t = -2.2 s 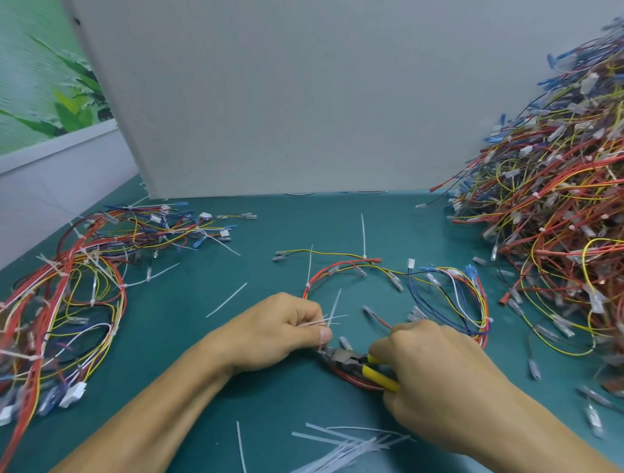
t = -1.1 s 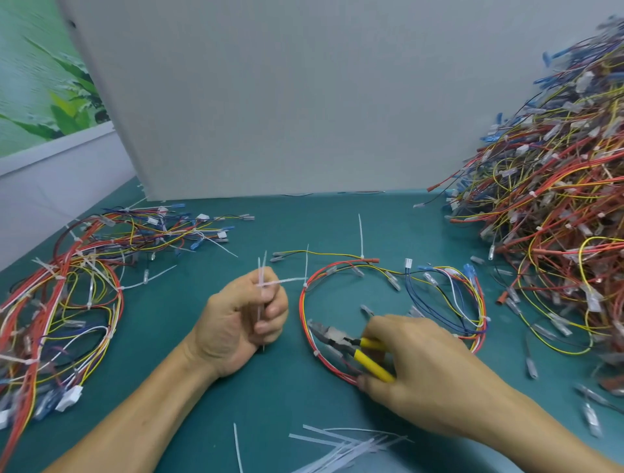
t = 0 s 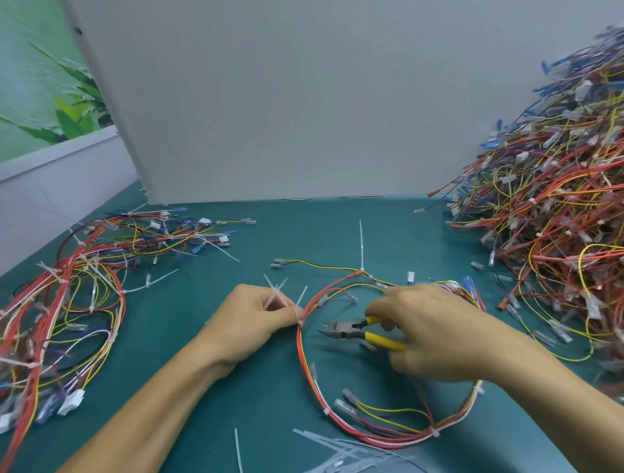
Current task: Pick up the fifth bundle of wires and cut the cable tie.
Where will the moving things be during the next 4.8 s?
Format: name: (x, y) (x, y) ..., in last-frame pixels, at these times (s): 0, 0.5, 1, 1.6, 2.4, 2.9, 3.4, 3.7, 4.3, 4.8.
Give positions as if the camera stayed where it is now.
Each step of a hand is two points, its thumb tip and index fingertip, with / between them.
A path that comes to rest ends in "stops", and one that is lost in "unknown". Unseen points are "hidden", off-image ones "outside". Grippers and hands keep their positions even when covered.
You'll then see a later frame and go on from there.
yellow-handled cutting pliers: (365, 333) (345, 324) (343, 329) (342, 331) (360, 330) (377, 314) (377, 248) (359, 227) (351, 262) (381, 268)
bunch of white cable tie offcuts: (276, 295) (274, 294) (275, 294) (279, 294) (258, 271) (297, 304) (276, 277) (277, 275) (308, 278) (315, 295)
left hand: (301, 310)/(300, 323) (298, 309)/(297, 323) (302, 312)/(293, 320) (304, 313)/(293, 322) (282, 272)/(268, 289) (281, 299)/(275, 310) (283, 279)/(277, 286) (286, 282)/(282, 279) (340, 304)/(330, 284) (335, 309)/(335, 321)
right hand: (380, 342)/(371, 321) (360, 328)/(360, 321) (360, 325)/(354, 319) (364, 327)/(357, 322) (375, 334)/(392, 333) (395, 323)/(405, 319) (382, 268)/(387, 268) (355, 247)/(359, 243) (325, 289)/(335, 281) (382, 285)/(376, 281)

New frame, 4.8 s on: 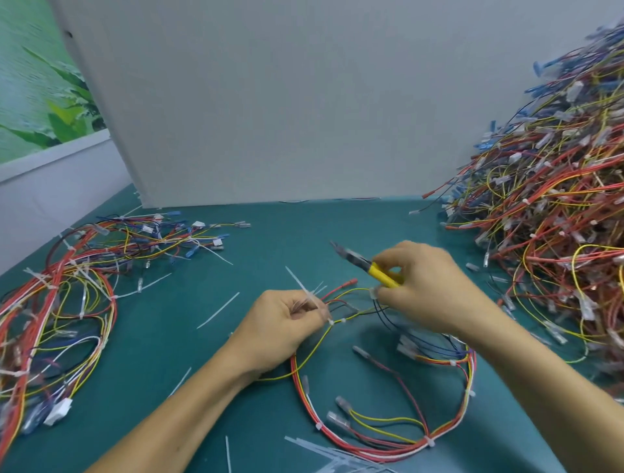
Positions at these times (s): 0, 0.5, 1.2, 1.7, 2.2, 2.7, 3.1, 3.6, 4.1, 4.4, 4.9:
yellow-handled cutting pliers: (374, 270) (379, 312) (377, 315) (373, 318) (368, 321) (353, 407) (352, 329) (441, 263) (429, 278) (464, 264) (470, 240)
red and yellow wire bundle: (382, 369) (383, 369) (381, 369) (381, 370) (382, 369) (375, 352) (378, 303) (386, 311) (374, 315) (349, 280) (343, 224)
bunch of white cable tie offcuts: (308, 298) (307, 298) (309, 298) (309, 299) (308, 299) (272, 256) (363, 415) (330, 446) (330, 446) hidden hidden
left hand: (328, 312)/(328, 324) (324, 310)/(329, 325) (322, 310)/(327, 324) (326, 310)/(318, 325) (326, 307)/(316, 322) (279, 276)/(261, 301) (351, 413)/(328, 406) (369, 351)/(348, 355) (301, 289)/(295, 291) (253, 232)/(250, 229) (226, 216)/(225, 214)
right hand: (375, 288)/(370, 283) (396, 307)/(379, 305) (395, 310)/(391, 309) (394, 312)/(397, 312) (393, 320)/(395, 317) outside/(367, 402) (347, 360)/(363, 330) (435, 275)/(449, 271) (435, 301)/(443, 287) (433, 256)/(441, 260) (444, 216)/(455, 220)

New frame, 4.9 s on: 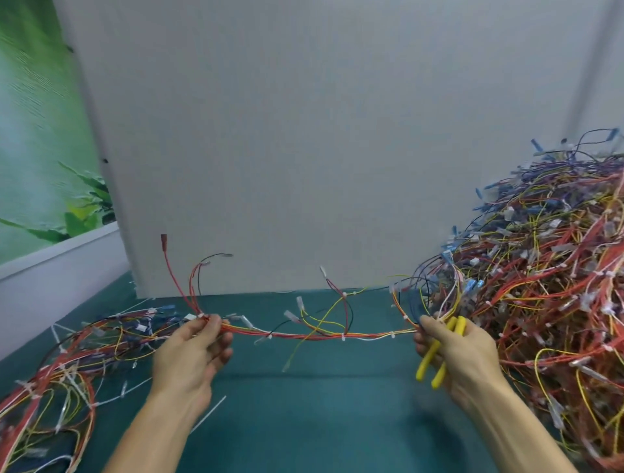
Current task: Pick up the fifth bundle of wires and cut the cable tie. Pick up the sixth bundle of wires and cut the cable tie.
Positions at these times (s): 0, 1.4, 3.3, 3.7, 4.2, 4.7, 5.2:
yellow-handled cutting pliers: (444, 341) (417, 324) (540, 131) (477, 225) (410, 325) (353, 410) (347, 415)
red and yellow wire bundle: (327, 334) (355, 366) (481, 243) hidden hidden hidden hidden
left hand: (221, 318)/(220, 317) (330, 332)/(319, 313) (327, 379)/(319, 338) unknown
right hand: (419, 317)/(428, 322) (379, 308)/(396, 313) (504, 137)/(502, 141) unknown

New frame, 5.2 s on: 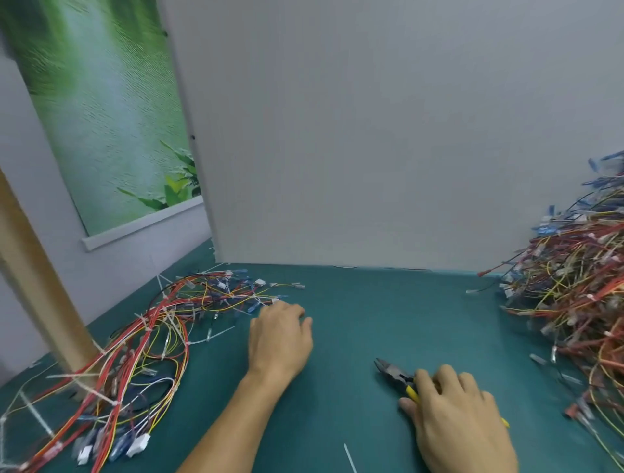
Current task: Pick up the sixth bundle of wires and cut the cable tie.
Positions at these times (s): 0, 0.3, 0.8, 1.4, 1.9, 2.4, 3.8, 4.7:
yellow-handled cutting pliers: (410, 388) (410, 388) (410, 388) (410, 388) (410, 388) (410, 388) (455, 366) (445, 366)
red and yellow wire bundle: hidden hidden (179, 321) (128, 284) (134, 285) (197, 304) (297, 392) (299, 388)
left hand: (307, 311)/(303, 308) (237, 278)/(237, 265) (194, 284)/(196, 280) (150, 194)/(160, 192) (169, 179)/(180, 182) (258, 204)/(264, 197) (246, 300)/(242, 293) (284, 369)/(297, 348)
right hand: (399, 407)/(426, 405) (404, 398)/(428, 405) (407, 396)/(427, 400) (405, 395)/(429, 400) (407, 428)/(428, 411) (397, 408)/(422, 398) (419, 389)/(430, 372) (417, 392)/(427, 383)

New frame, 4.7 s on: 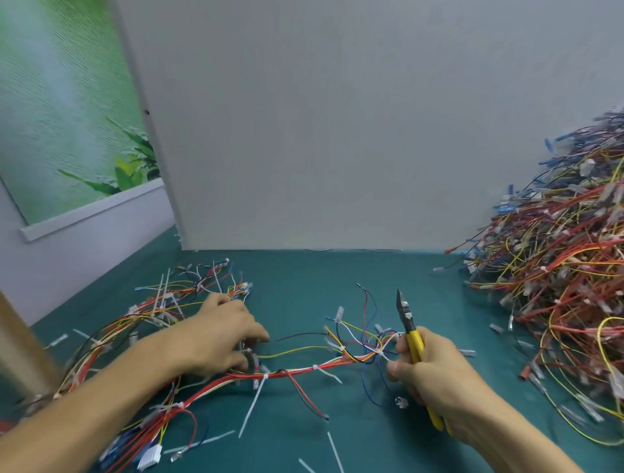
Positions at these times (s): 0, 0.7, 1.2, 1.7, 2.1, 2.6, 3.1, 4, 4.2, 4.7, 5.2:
yellow-handled cutting pliers: (414, 341) (336, 316) (402, 295) (414, 296) (317, 285) (331, 283) (312, 292) (328, 297) (363, 286) (358, 288) (330, 311)
red and yellow wire bundle: (273, 374) (263, 383) (285, 367) (290, 370) (279, 367) (277, 368) (279, 372) (280, 368) (285, 359) (282, 338) (297, 323)
red and yellow wire bundle: (171, 336) (176, 357) (177, 356) (181, 357) (191, 358) (185, 359) (179, 363) (181, 362) (119, 353) (123, 329) (94, 318)
left hand: (257, 355)/(271, 334) (248, 276)/(250, 284) (259, 303)/(252, 294) (252, 296)/(247, 293) (264, 275)/(274, 294) (263, 303)/(275, 296) (267, 326)/(282, 312) (255, 307)/(262, 302) (190, 285)/(203, 281) (190, 301)/(212, 268) (199, 339)/(175, 360)
right hand: (389, 367)/(398, 358) (331, 335)/(341, 328) (376, 322)/(384, 308) (380, 323)/(392, 308) (295, 302)/(308, 286) (303, 296)/(318, 293) (287, 303)/(308, 305) (308, 311)/(311, 307) (350, 301)/(354, 296) (354, 299)/(367, 288) (346, 321)/(339, 308)

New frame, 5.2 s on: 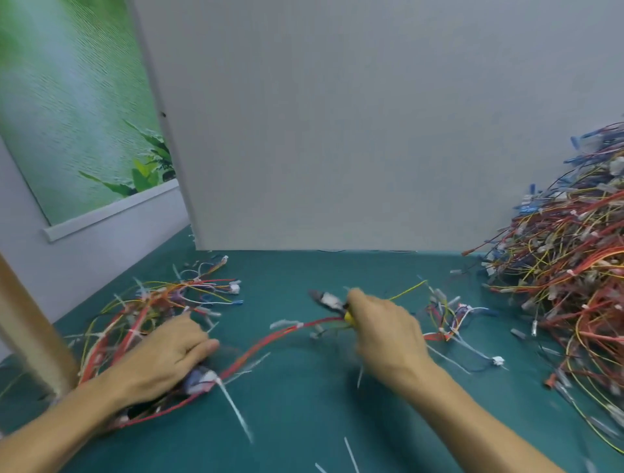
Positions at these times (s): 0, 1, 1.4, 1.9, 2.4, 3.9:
yellow-handled cutting pliers: (346, 313) (379, 334) (491, 325) (513, 331) (499, 282) (498, 341)
red and yellow wire bundle: (312, 325) (342, 370) (360, 364) (359, 335) (359, 365) (362, 375)
left hand: (216, 339)/(191, 360) (278, 313)/(245, 341) (258, 338)/(245, 329) (245, 312)/(247, 303) (256, 315)/(256, 303) (256, 322)/(249, 316)
right hand: (362, 323)/(355, 310) (363, 338)/(376, 340) (484, 328)/(503, 334) (479, 329)/(497, 336) (481, 287)/(508, 282) (481, 351)/(500, 357)

